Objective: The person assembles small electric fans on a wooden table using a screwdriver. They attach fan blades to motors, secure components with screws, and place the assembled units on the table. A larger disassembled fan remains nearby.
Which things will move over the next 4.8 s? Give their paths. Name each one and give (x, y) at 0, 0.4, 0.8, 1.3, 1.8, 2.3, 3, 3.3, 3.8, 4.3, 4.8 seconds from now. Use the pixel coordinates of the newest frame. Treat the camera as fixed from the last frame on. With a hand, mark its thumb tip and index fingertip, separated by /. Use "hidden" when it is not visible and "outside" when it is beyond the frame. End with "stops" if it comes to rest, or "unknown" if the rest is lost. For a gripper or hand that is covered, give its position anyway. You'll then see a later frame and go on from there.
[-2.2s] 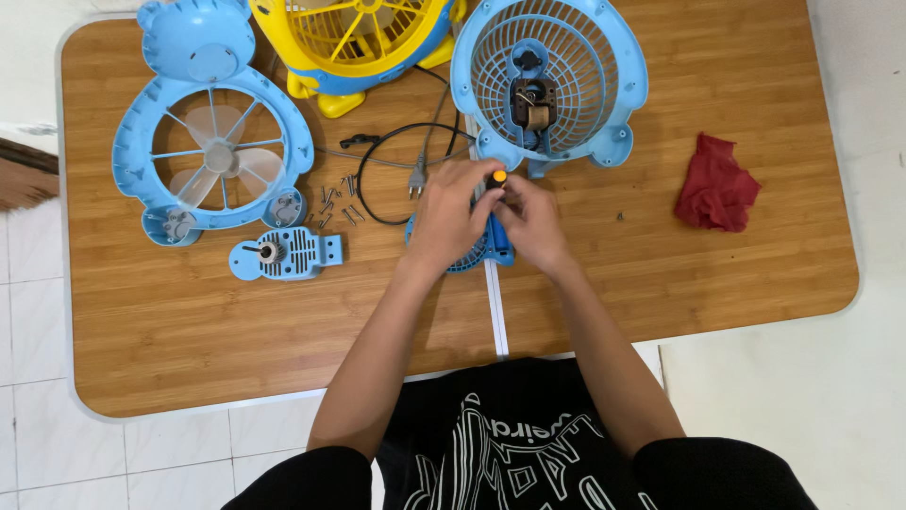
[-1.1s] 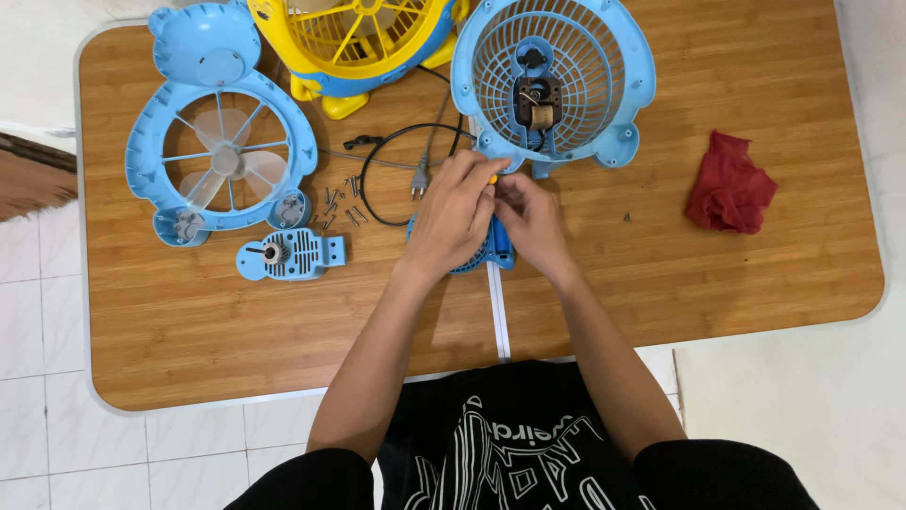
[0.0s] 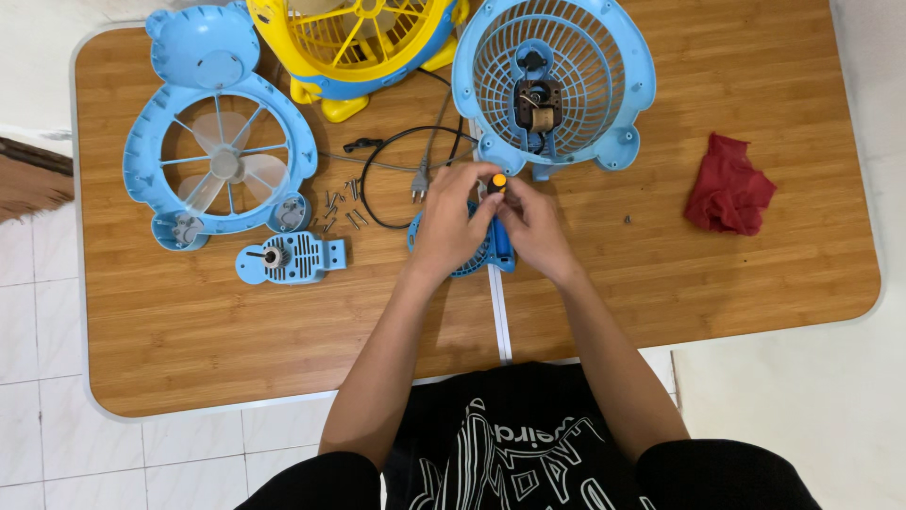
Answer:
black and orange screwdriver: (497, 186) (492, 184) (471, 182) (458, 208) (460, 210) (457, 208) (583, 181) (632, 204) (635, 204) (622, 191) (499, 180)
small blue fan body: (466, 248) (465, 249) (466, 241) (473, 245) (477, 243) (475, 246) (447, 228) stops
left hand: (496, 198)/(495, 171) (494, 200)/(491, 160) (481, 196)/(471, 168) (467, 210)/(456, 190) (468, 212)/(457, 193) (467, 211)/(456, 192) (587, 194)/(583, 166) (623, 212)/(637, 189) (628, 213)/(642, 188) (619, 207)/(629, 176) (503, 194)/(496, 161)
right hand: (498, 203)/(490, 188) (496, 202)/(492, 187) (495, 221)/(492, 199) (486, 214)/(484, 210) (487, 216)/(491, 204) (485, 218)/(487, 210) (634, 206)/(638, 193) (643, 217)/(653, 207) (640, 218)/(643, 206) (645, 210)/(658, 188) (508, 260)/(513, 230)

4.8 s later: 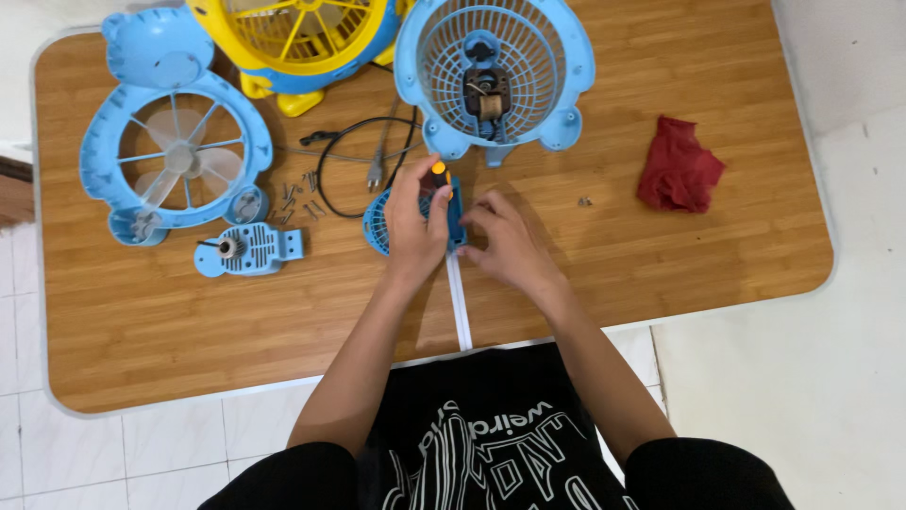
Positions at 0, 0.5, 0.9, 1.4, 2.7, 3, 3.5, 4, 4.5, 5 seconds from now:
black and orange screwdriver: (440, 174) (407, 196) (405, 199) (412, 201) (408, 201) (414, 200) (417, 193) (413, 194) (417, 188) (414, 197)
small blue fan body: (396, 224) (416, 217) (401, 207) (401, 206) (409, 200) (401, 205) (385, 208) (391, 206) (388, 206) (399, 207)
left hand: (445, 188)/(435, 155) (412, 201)/(396, 178) (412, 207)/(397, 180) (420, 210)/(408, 183) (434, 204)/(406, 196) (441, 204)/(403, 200) (412, 196)/(422, 172) (425, 198)/(405, 184) (414, 195)/(421, 162) (430, 202)/(405, 189)
right hand: (460, 255)/(463, 224) (443, 245)/(453, 231) (434, 234)/(443, 221) (435, 235)/(444, 221) (435, 234)/(445, 217) (428, 223)/(433, 200) (429, 214)/(435, 204) (423, 223)/(430, 202) (434, 213)/(429, 201) (424, 224)/(430, 199)

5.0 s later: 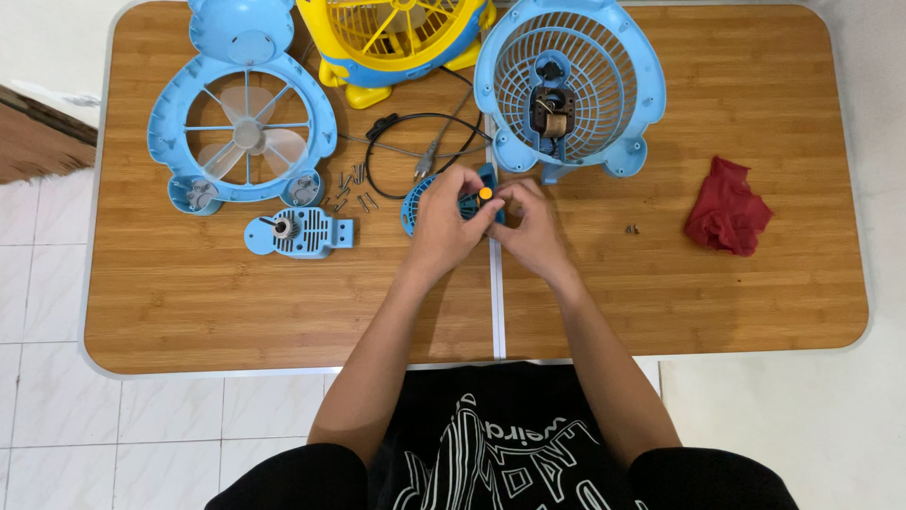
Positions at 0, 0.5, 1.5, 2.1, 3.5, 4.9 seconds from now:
black and orange screwdriver: (484, 195) (492, 192) (491, 187) (463, 187) (453, 191) (461, 190)
small blue fan body: (450, 204) (439, 204) (442, 205) (464, 210) (467, 215) (467, 203)
left hand: (500, 202)/(477, 186) (490, 196)/(505, 172) (493, 195)/(498, 171) (479, 185)/(452, 181) (458, 177)/(443, 177) (471, 179)/(458, 176)
right hand: (482, 223)/(492, 199) (493, 215)/(486, 197) (491, 211)/(487, 195) (486, 228)/(488, 216) (492, 240)/(488, 221) (520, 215)/(539, 211)

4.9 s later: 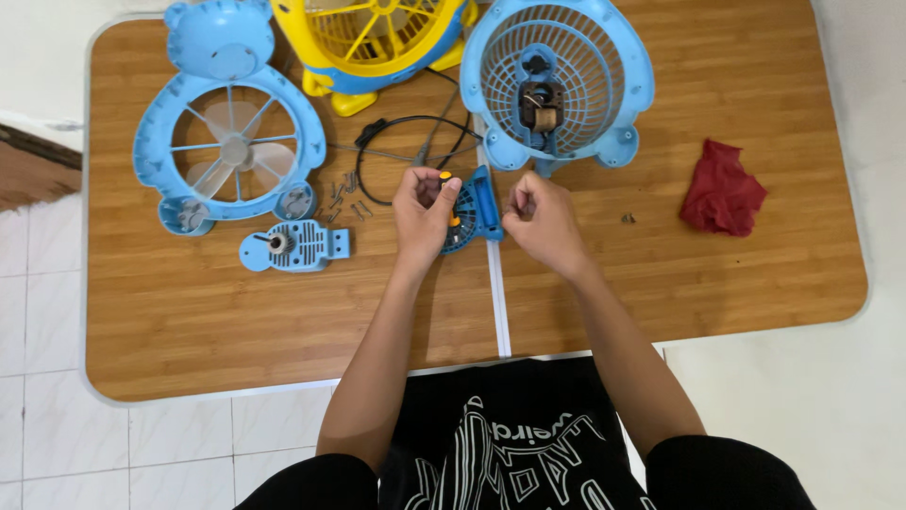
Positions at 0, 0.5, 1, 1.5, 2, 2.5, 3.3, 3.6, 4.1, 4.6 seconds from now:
black and orange screwdriver: (447, 191) (582, 211) (628, 216) (628, 205) (630, 204) (552, 192) (389, 218) (389, 219) (422, 197) (465, 196)
small blue fan body: (463, 214) (463, 214) (463, 214) (463, 214) (463, 214) (463, 214) (444, 206) (442, 212) (467, 207) (492, 201)
small blue fan grille cover: hidden hidden hidden hidden hidden hidden hidden hidden (450, 207) (482, 201)
small screw: (512, 210) (605, 210) (645, 213) (648, 206) hidden hidden (631, 208) stops
left hand: (457, 180)/(444, 178) (602, 221)/(594, 207) (638, 221)/(631, 213) (634, 210)/(623, 199) (639, 209)/(631, 198) (565, 196)/(561, 181) (402, 218)/(393, 203) (401, 218)/(393, 206) (444, 191)/(445, 170) (498, 216)/(495, 169)
right hand: (509, 213)/(527, 207) (609, 210)/(628, 207) (638, 215)/(658, 216) (643, 212)/(653, 209) (645, 213)/(654, 209) (596, 191)/(599, 184) (462, 250)/(408, 196) (451, 258)/(408, 193) (462, 256)/(449, 157) (484, 246)/(486, 155)

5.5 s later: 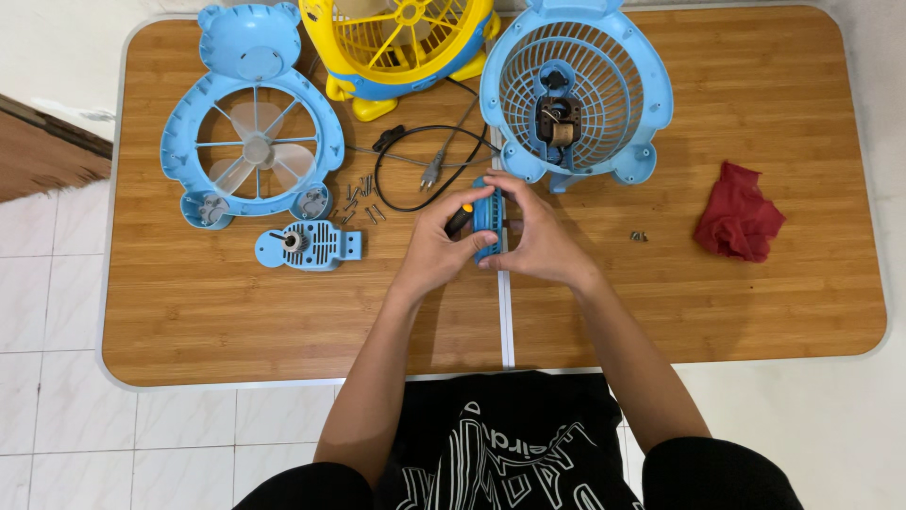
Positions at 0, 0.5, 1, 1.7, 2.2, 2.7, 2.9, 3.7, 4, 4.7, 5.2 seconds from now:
black and orange screwdriver: (460, 218) (460, 219) (462, 217) (462, 217) (459, 213) (455, 222) (443, 227) (383, 195) (372, 184) (364, 164) (469, 134)
small blue fan body: (493, 224) (492, 224) (493, 224) (492, 225) (494, 220) (492, 220) (493, 220) (490, 228) (485, 216) (479, 218) (475, 236)
small blue fan grille cover: (481, 222) (480, 223) (482, 224) (480, 224) (478, 219) (474, 219) (465, 222) (416, 207) (408, 195) (416, 183) (519, 177)
left hand: (498, 240)/(493, 190) (496, 241)/(492, 191) (496, 240)/(492, 191) (480, 230)/(488, 188) (478, 226)/(480, 185) (479, 231)/(473, 179) (461, 226)/(451, 180) (391, 183)/(380, 171) (382, 173)/(371, 162) (381, 150)/(370, 136) (494, 125)/(487, 118)
right hand: (479, 268)/(486, 177) (478, 268)/(488, 178) (478, 267)/(491, 178) (477, 267)/(488, 177) (477, 264)/(492, 178) (477, 264)/(494, 177) (484, 258)/(498, 181) (518, 195)/(515, 189) (511, 181)/(510, 176) (507, 209)/(506, 192) (541, 241)/(536, 208)

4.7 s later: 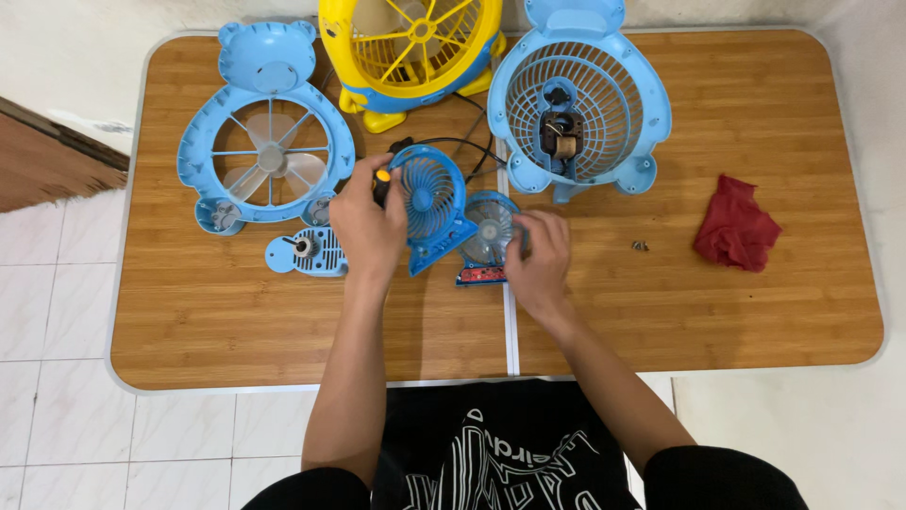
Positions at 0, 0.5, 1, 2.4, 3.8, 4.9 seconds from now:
black and orange screwdriver: (381, 184) (484, 158) (631, 216) hidden (507, 204) hidden
small blue fan body: (487, 237) (483, 255) (483, 255) (483, 255) (497, 253) (492, 246)
small blue fan grille cover: (430, 204) (526, 199) (658, 192) (717, 189) (708, 189) (708, 189)
left hand: (397, 171)/(387, 158) (508, 150)/(501, 143) (650, 228)/(652, 190) (713, 240)/(714, 224) (514, 214)/(515, 190) (494, 267)/(476, 243)
right hand: (516, 229)/(516, 213) (551, 262)/(548, 230) (664, 260)/(676, 231) (752, 246)/(778, 214) (535, 254)/(535, 236) (508, 258)/(514, 249)

